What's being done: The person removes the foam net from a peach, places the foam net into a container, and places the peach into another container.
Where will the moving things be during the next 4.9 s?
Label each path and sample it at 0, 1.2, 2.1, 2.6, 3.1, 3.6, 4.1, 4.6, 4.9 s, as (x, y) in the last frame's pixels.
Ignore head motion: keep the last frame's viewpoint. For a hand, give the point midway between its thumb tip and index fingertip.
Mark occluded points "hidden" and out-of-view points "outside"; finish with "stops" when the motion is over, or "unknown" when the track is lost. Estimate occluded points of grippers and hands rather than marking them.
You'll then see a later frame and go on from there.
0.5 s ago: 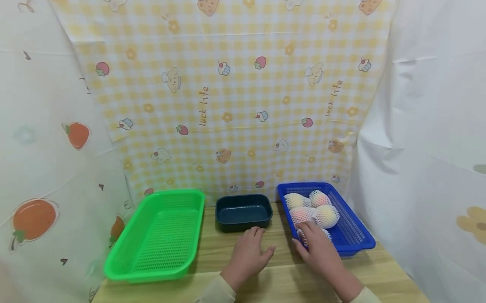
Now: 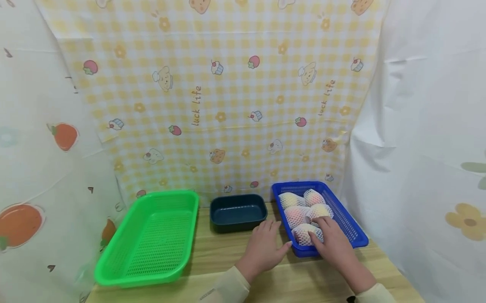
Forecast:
yellow-pink peach: (305, 235) (304, 234) (303, 232) (309, 224) (308, 222) (297, 223) (276, 227) (258, 231) (252, 234)
white foam net: (307, 235) (305, 234) (303, 232) (309, 224) (307, 222) (296, 223) (274, 227) (258, 231) (251, 234)
left hand: (283, 234) (295, 234) unknown
right hand: (309, 228) (302, 236) (299, 234) (306, 225) (307, 224) (294, 224) (271, 228) (254, 233) (248, 237)

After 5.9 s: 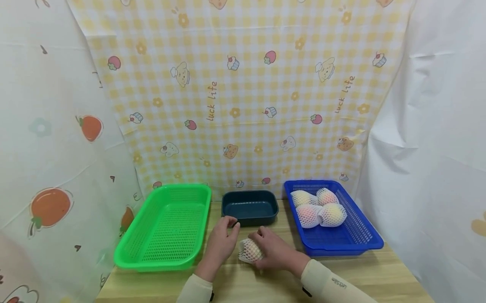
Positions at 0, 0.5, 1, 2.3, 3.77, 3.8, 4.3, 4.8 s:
yellow-pink peach: (252, 251) (251, 252) (253, 251) (254, 251) (262, 231) stops
white foam net: (251, 251) (250, 252) (253, 251) (253, 251) (263, 231) stops
left hand: (236, 224) (236, 226) (236, 227) (237, 230) (247, 235) stops
right hand: (248, 252) (246, 252) (253, 243) (250, 248) (258, 230) (258, 230) (257, 233) (254, 234)

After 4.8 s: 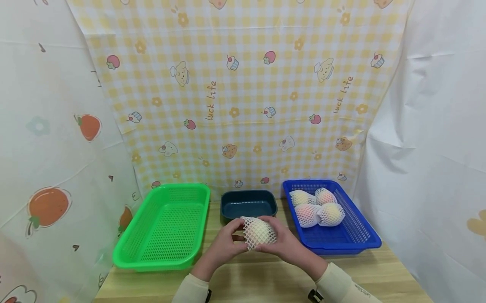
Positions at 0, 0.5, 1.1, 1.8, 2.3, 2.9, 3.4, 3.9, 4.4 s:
yellow-pink peach: (259, 233) (258, 233) (256, 234) (252, 234) (251, 235) stops

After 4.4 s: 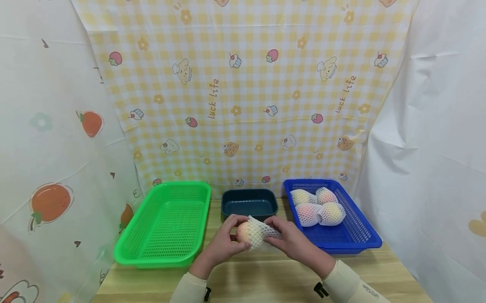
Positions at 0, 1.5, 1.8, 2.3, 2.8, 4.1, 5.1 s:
yellow-pink peach: (249, 234) (246, 233) (246, 233) (244, 232) (244, 233) (241, 233) (239, 232)
white foam net: (262, 231) (266, 231) (267, 230) (266, 225) (261, 212) (252, 189) (251, 199)
left hand: (248, 234) (247, 231) (246, 231) (244, 232) (243, 232) (241, 232) (239, 231)
right hand: (260, 235) (269, 232) (272, 229) (271, 224) (268, 211) (255, 188) (255, 197)

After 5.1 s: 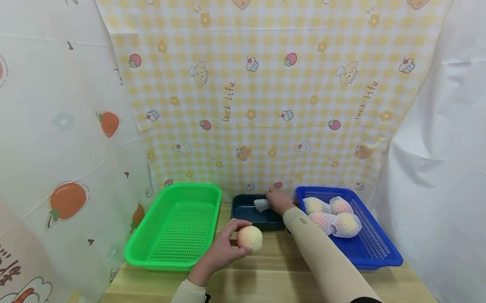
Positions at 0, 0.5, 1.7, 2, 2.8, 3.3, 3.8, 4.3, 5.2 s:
yellow-pink peach: (250, 239) (249, 240) (249, 238) (252, 237) (253, 238) (254, 239) (247, 238) (232, 228) (197, 206)
white foam net: (263, 205) (264, 212) (265, 213) (269, 212) stops
left hand: (250, 238) (250, 239) (249, 237) (251, 237) (253, 237) (254, 238) (248, 240) (233, 229) (197, 205)
right hand: (266, 202) (263, 216) (265, 209) (265, 207) (269, 233) (270, 235) (269, 242) (269, 243) (270, 248)

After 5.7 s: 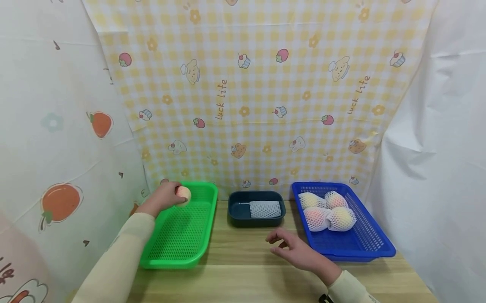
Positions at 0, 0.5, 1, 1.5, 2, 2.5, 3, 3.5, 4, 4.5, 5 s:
yellow-pink peach: (182, 195) (175, 189) (174, 189) (174, 198) stops
left hand: (181, 195) (173, 189) (171, 190) (171, 198) (172, 201) (172, 198) (172, 199) (171, 198) (191, 187) (217, 213) (245, 222)
right hand: (266, 245) (265, 247) (267, 249) (268, 251) (269, 252) (269, 253) (268, 256) (268, 257) (267, 256) (271, 257) (275, 254)

